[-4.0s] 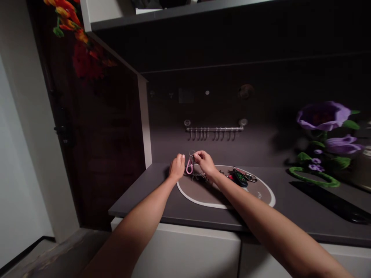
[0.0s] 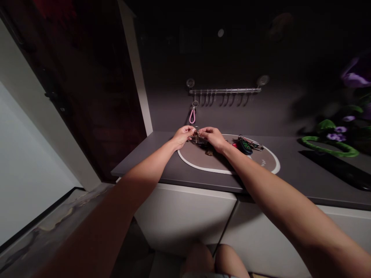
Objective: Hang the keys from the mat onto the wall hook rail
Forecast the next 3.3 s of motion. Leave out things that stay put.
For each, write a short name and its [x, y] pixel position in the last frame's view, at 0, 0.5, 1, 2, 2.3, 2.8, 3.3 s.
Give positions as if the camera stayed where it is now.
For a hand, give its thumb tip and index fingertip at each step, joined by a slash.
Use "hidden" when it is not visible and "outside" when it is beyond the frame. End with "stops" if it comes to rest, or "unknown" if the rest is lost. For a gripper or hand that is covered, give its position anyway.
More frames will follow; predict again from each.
small bunch of metal keys: [196, 136] [197, 136] [198, 132] [202, 107] [199, 107] [200, 109] [200, 111]
right hand: [199, 133]/[199, 133] [199, 131]/[200, 131] [200, 127]/[202, 129] [205, 100]/[207, 99] [203, 101]/[204, 99] [203, 105]/[203, 103] [203, 109]/[204, 108]

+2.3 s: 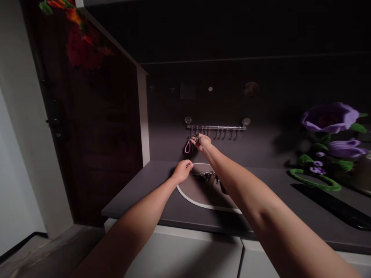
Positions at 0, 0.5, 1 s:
right hand: [198, 135]/[199, 134] [198, 138]/[198, 137] [198, 142]/[199, 141]

